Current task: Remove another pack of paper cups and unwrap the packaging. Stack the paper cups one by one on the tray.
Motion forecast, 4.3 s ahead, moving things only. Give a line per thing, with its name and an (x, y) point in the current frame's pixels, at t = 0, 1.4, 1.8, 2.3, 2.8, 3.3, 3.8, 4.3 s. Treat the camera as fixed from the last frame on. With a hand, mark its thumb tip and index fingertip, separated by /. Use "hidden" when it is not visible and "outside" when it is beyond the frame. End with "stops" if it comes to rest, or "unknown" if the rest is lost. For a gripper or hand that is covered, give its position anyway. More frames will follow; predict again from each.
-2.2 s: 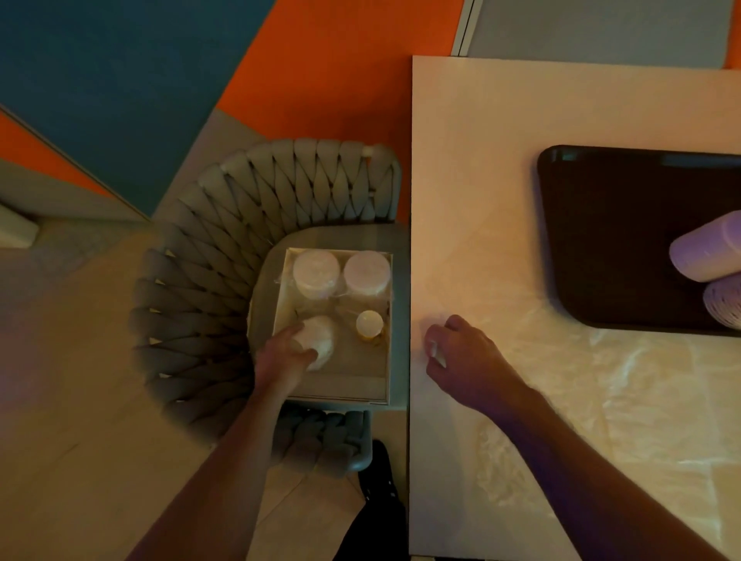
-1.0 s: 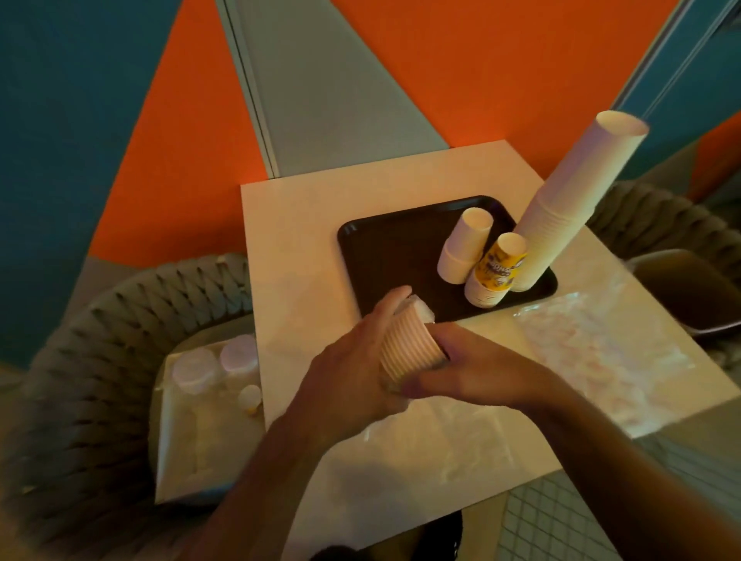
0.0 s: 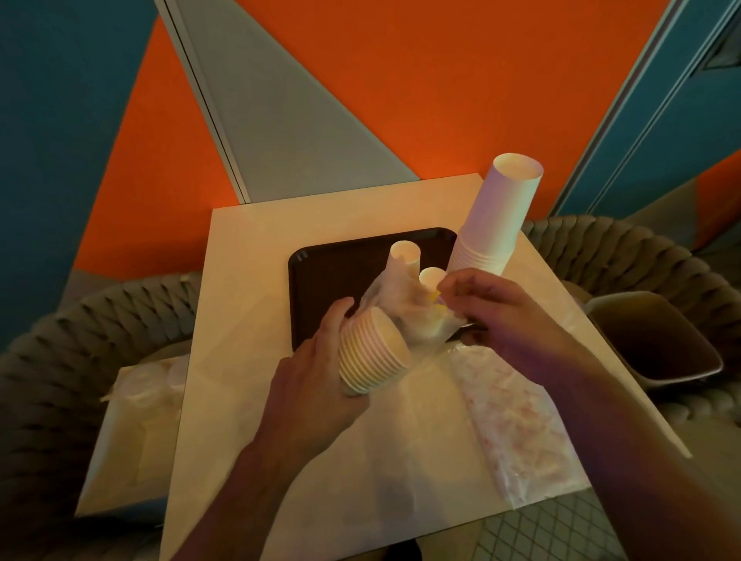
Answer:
stack of white paper cups: (370, 352) (377, 345) (356, 341) (334, 318) (297, 297) (291, 291) stops
clear plastic cup wrapper: (403, 320) (415, 326) (397, 322) (365, 305) (330, 292) (323, 265) (320, 264) (317, 261)
white paper cup: hidden hidden hidden hidden (302, 238) (355, 220) (371, 207) (370, 236)
left hand: (384, 393)/(350, 299) (381, 389)/(367, 302) (366, 386)/(350, 297) (350, 358)/(338, 276) (317, 336)/(288, 256) (314, 326)/(281, 255) (314, 328)/(275, 264) (315, 325)/(274, 261)
right hand: (445, 303)/(437, 295) (440, 307)/(420, 317) (426, 297)/(408, 288) (352, 329)/(352, 301) (371, 317)/(363, 246) (374, 268)/(397, 230) (388, 240)/(398, 194) (384, 255)/(401, 228)

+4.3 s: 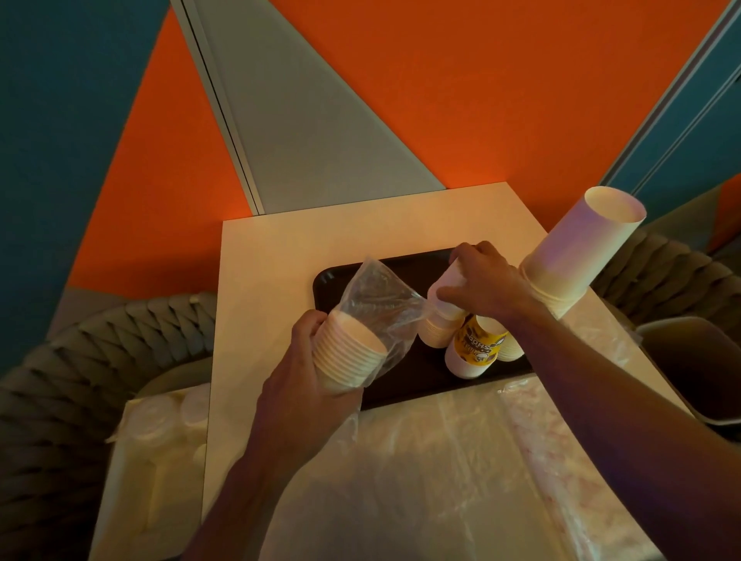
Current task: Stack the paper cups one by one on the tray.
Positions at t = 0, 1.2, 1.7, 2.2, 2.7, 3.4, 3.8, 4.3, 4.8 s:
stack of white paper cups: (346, 353) (376, 358) (348, 355) (341, 349) (340, 356) (333, 358) (337, 353) (358, 350) (369, 352)
clear plastic cup wrapper: (377, 313) (406, 347) (391, 336) (372, 323) (376, 320) (368, 321) (375, 317) (393, 322) (402, 332)
white paper cup: (449, 291) (471, 319) (471, 319) (471, 319) (471, 319) hidden hidden hidden hidden
white paper cup: hidden hidden (418, 363) (435, 359) (490, 323) (475, 271) (452, 296) (471, 295) (471, 295)
left hand: (376, 389)/(328, 316) (396, 398)/(374, 318) (368, 396)/(337, 309) (375, 381)/(320, 300) (371, 388)/(322, 310) (366, 387)/(318, 314) (368, 385)/(316, 314) (379, 388)/(345, 310) (390, 387)/(364, 317)
right hand: (435, 292)/(452, 259) (407, 365)/(398, 327) (431, 361)/(420, 306) (413, 367)/(420, 285) (453, 303)/(462, 259) (455, 273)/(491, 226) (445, 293)/(465, 277) (424, 318)/(404, 316) (393, 353)/(386, 320)

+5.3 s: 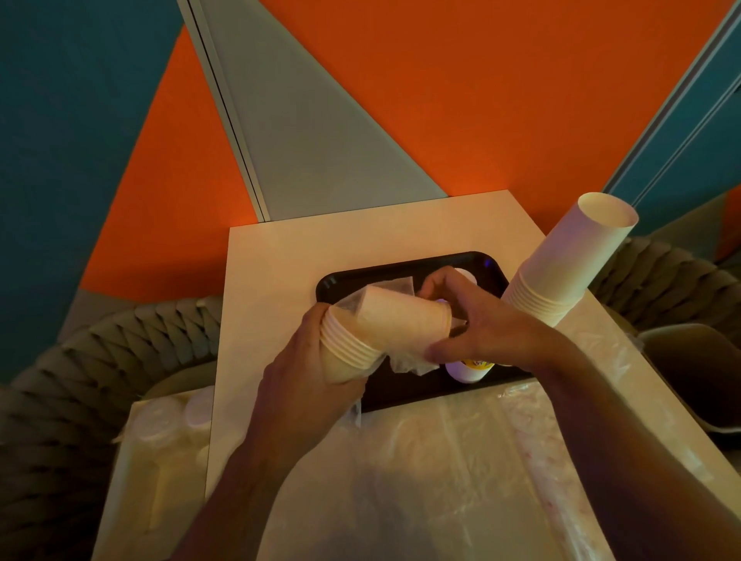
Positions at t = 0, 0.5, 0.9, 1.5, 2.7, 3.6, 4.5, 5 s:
stack of white paper cups: (346, 348) (341, 341) (341, 350) (339, 349) (345, 350) (352, 361) (359, 377) (347, 372)
clear plastic cup wrapper: (386, 329) (369, 320) (376, 315) (374, 312) (381, 315) (390, 349) (391, 357) (382, 351)
white paper cup: (404, 320) (413, 320) (479, 280) (481, 257) (446, 292) (461, 299) stops
white paper cup: hidden hidden hidden hidden hidden hidden (377, 359) (413, 350)
left hand: (378, 372)/(339, 306) (372, 369)/(325, 301) (373, 378)/(325, 309) (369, 377)/(325, 308) (373, 382)/(331, 313) (384, 400)/(347, 317) (381, 415)/(357, 328) (377, 407)/(337, 322)
right hand: (423, 362)/(417, 303) (407, 365)/(405, 288) (440, 307)/(467, 248) (460, 244)/(485, 218) (455, 266)/(455, 258) (386, 378)/(384, 343) (380, 375)/(388, 348) (419, 384)/(415, 319)

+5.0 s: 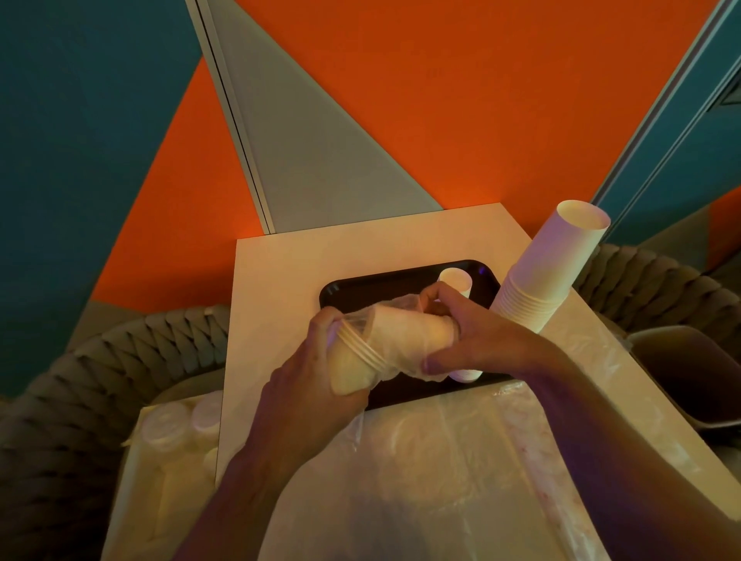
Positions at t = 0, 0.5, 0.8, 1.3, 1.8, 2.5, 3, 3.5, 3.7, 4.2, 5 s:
stack of white paper cups: (353, 360) (362, 359) (348, 345) (342, 350) (337, 353) (346, 356) (357, 365) (353, 369) (360, 370) (341, 354) (335, 338)
clear plastic cup wrapper: (384, 340) (382, 343) (379, 316) (379, 326) (376, 326) (387, 328) (402, 350) (399, 336) (395, 340) (384, 335) (373, 309)
white paper cup: (412, 335) (422, 332) (438, 311) (472, 242) (447, 284) (455, 279) stops
white paper cup: hidden hidden hidden hidden hidden hidden hidden (382, 331) (377, 338) (398, 328) (429, 314)
left hand: (380, 392)/(344, 314) (393, 390)/(353, 311) (378, 376)/(334, 302) (374, 379)/(325, 308) (368, 382)/(319, 321) (376, 387)/(331, 317) (389, 398)/(351, 322) (384, 402)/(346, 324) (386, 400)/(348, 314) (361, 385)/(334, 312) (359, 366)/(320, 295)
right hand: (418, 371)/(414, 313) (408, 377)/(393, 307) (420, 357)/(418, 293) (460, 260)/(496, 216) (445, 299)/(461, 274) (436, 315)/(417, 313) (385, 367)/(372, 347) (399, 346)/(390, 311) (385, 360)/(392, 323) (420, 357)/(412, 303) (431, 317)/(410, 297)

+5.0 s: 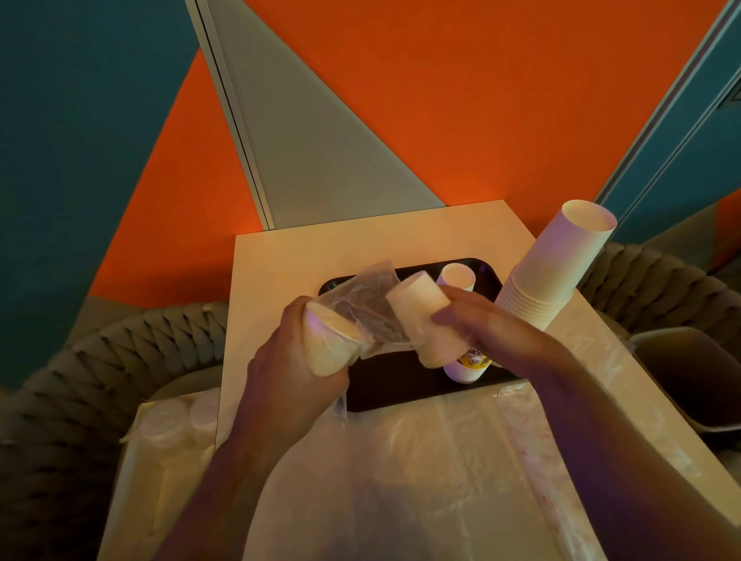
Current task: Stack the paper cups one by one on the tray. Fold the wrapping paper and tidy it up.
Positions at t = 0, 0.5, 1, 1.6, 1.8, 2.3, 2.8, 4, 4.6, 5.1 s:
stack of white paper cups: (331, 340) (333, 342) (336, 343) (360, 347) (365, 346) (392, 341) (389, 356) (453, 286) stops
clear plastic cup wrapper: (370, 311) (374, 316) (374, 314) (395, 331) (391, 337) (378, 344) (371, 357) (319, 313) (308, 282) (358, 350)
white paper cup: (427, 318) (470, 257) (447, 288) (456, 279) (456, 279) (456, 279) (456, 279) hidden hidden hidden
left hand: (355, 369)/(317, 296) (360, 369)/(322, 302) (366, 367)/(324, 300) (373, 379)/(362, 310) (382, 376)/(366, 320) (361, 370)/(355, 329) (355, 352)/(357, 331) (320, 325)/(332, 308) (336, 326)/(321, 280) (296, 336)/(288, 300)
right hand: (430, 320)/(408, 299) (444, 267)/(487, 225) (429, 300)/(447, 255) (395, 337)/(388, 324) (387, 363)/(380, 313) (417, 380)/(396, 316) (407, 365)/(385, 319) (445, 305)/(463, 254) (377, 346)/(382, 318) (433, 370)/(426, 334)

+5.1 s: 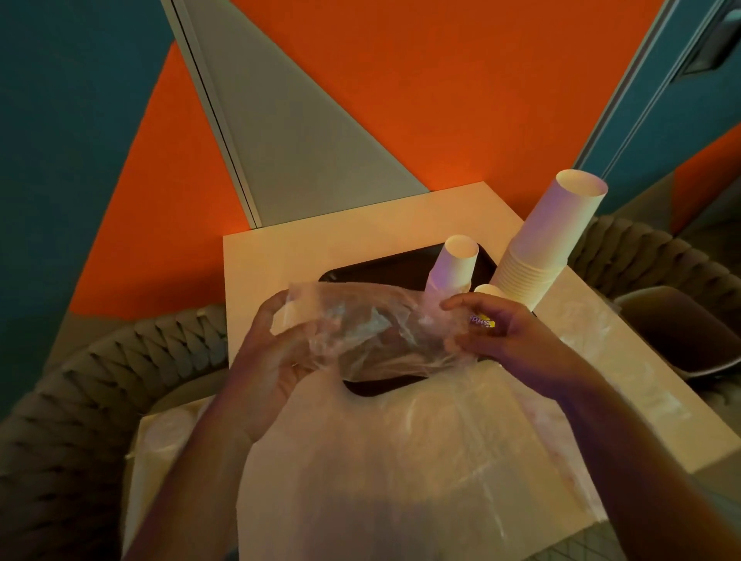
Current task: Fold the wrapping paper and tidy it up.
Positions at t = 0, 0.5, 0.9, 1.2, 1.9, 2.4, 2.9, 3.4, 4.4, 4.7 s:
clear plastic cup wrapper: (380, 331) (415, 342) (465, 348) (499, 346) (552, 345) (575, 343) (584, 344) (625, 316) (650, 464) (624, 434)
left hand: (320, 322)/(304, 288) (332, 309)/(359, 328) (400, 332)/(403, 333) (428, 309)/(434, 300) (468, 354)/(481, 320) (502, 377)/(485, 290) (508, 389)/(490, 284) (518, 372)/(497, 263) (571, 359)/(553, 330) (556, 368)/(551, 350)
right hand: (453, 342)/(443, 309) (490, 352)/(494, 291) (554, 346)/(549, 316) (591, 348)/(582, 324) (651, 384)/(622, 295) (681, 387)/(646, 291) (687, 399)/(652, 291) outside/(739, 250) (676, 404)/(653, 399) (645, 397)/(625, 386)

